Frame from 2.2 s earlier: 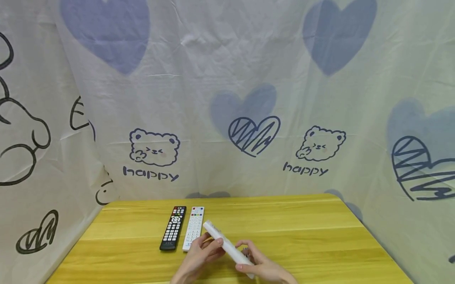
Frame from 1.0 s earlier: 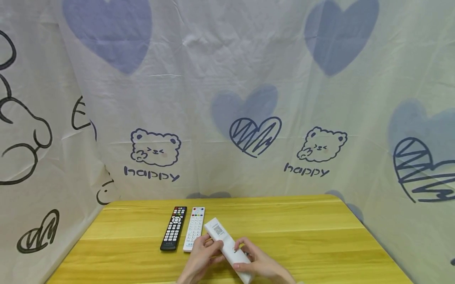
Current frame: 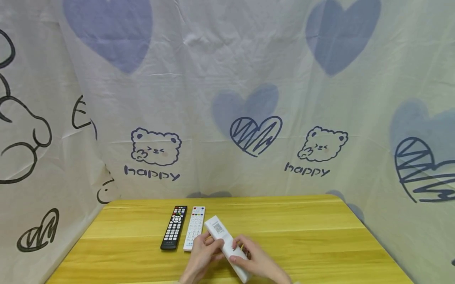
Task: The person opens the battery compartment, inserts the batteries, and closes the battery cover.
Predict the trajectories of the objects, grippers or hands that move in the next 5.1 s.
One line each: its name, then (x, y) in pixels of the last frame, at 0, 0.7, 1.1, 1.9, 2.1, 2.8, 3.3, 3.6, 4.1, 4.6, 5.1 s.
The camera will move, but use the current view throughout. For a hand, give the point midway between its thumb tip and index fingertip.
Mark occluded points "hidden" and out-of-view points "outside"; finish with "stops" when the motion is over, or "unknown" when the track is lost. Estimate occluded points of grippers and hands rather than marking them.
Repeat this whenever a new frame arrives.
white remote with QR label: (227, 247) (227, 246) (228, 247) (228, 246) (228, 247) (227, 245) (226, 244) (227, 244) (224, 242) (221, 241) (220, 241)
white battery cover: (239, 255) (239, 253) (239, 253) (237, 255) (238, 255) (240, 254) (244, 247) (250, 242) (262, 236) (272, 231) (277, 231)
left hand: (220, 231) (220, 231) (220, 231) (220, 234) (221, 234) (220, 232) (219, 231) (218, 231) (216, 229) (212, 228) (212, 227)
right hand: (230, 248) (229, 249) (230, 250) (232, 248) (232, 248) (237, 246) (239, 240) (245, 235) (257, 229) (266, 225) (273, 225)

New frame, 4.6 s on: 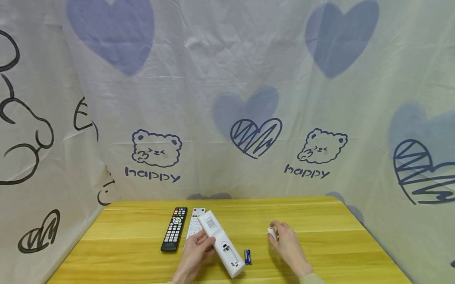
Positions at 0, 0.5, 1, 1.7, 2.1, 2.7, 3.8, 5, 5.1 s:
white battery cover: (272, 232) (277, 233) (279, 234) (282, 238) stops
right hand: (266, 227) (273, 226) (275, 228) (267, 231) (249, 244) (246, 246) (245, 250) (250, 253) (250, 253)

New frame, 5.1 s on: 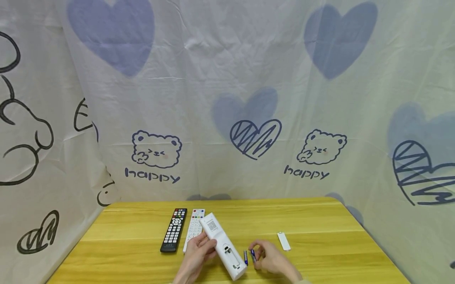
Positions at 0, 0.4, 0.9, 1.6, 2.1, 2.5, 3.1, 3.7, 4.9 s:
blue battery: (253, 255) (255, 252) (253, 247) (248, 241) (243, 241) (239, 242) (232, 249) (231, 253) hidden
right hand: (250, 254) (248, 250) (248, 244) (243, 237) (239, 237) (235, 238) (229, 245) (227, 248) (227, 250)

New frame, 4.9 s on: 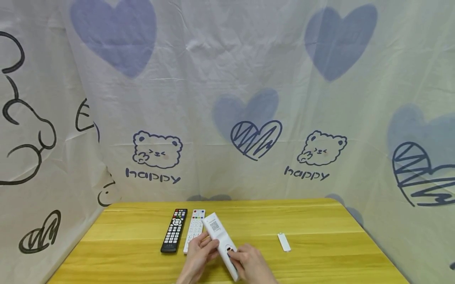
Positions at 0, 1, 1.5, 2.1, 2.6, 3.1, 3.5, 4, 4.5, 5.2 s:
blue battery: (246, 260) (246, 260) (246, 260) (246, 260) (246, 260) (246, 260) (246, 260) (247, 255) (248, 255) (254, 249)
right hand: (227, 251) (228, 254) (228, 255) (228, 250) (232, 246) (239, 242) (242, 244) (241, 249) stops

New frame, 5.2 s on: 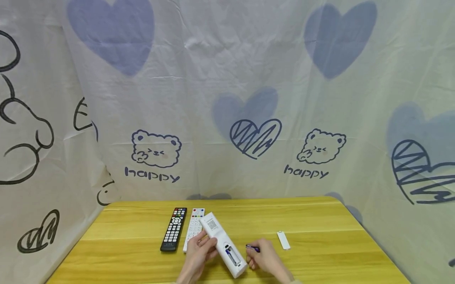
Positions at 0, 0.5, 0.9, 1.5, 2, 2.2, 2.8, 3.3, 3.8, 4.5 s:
blue battery: (253, 248) (248, 242) (240, 240) (232, 252) (234, 254) (233, 256) stops
right hand: (243, 248) (243, 235) (239, 237) (233, 250) (235, 256) stops

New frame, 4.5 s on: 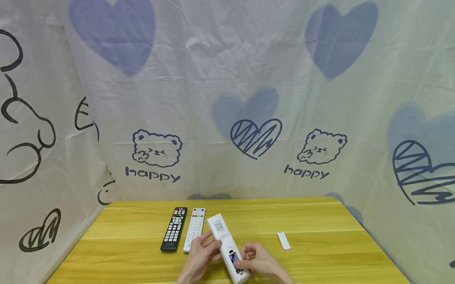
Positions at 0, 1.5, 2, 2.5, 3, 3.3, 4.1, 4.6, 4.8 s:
white battery cover: (284, 241) (284, 241) (278, 235) (278, 235) (275, 235) (270, 233) (247, 242) (239, 246) (237, 250)
right hand: (238, 256) (271, 227) (274, 228) (276, 230) (271, 229) (265, 227) (243, 234) (235, 240) (233, 243)

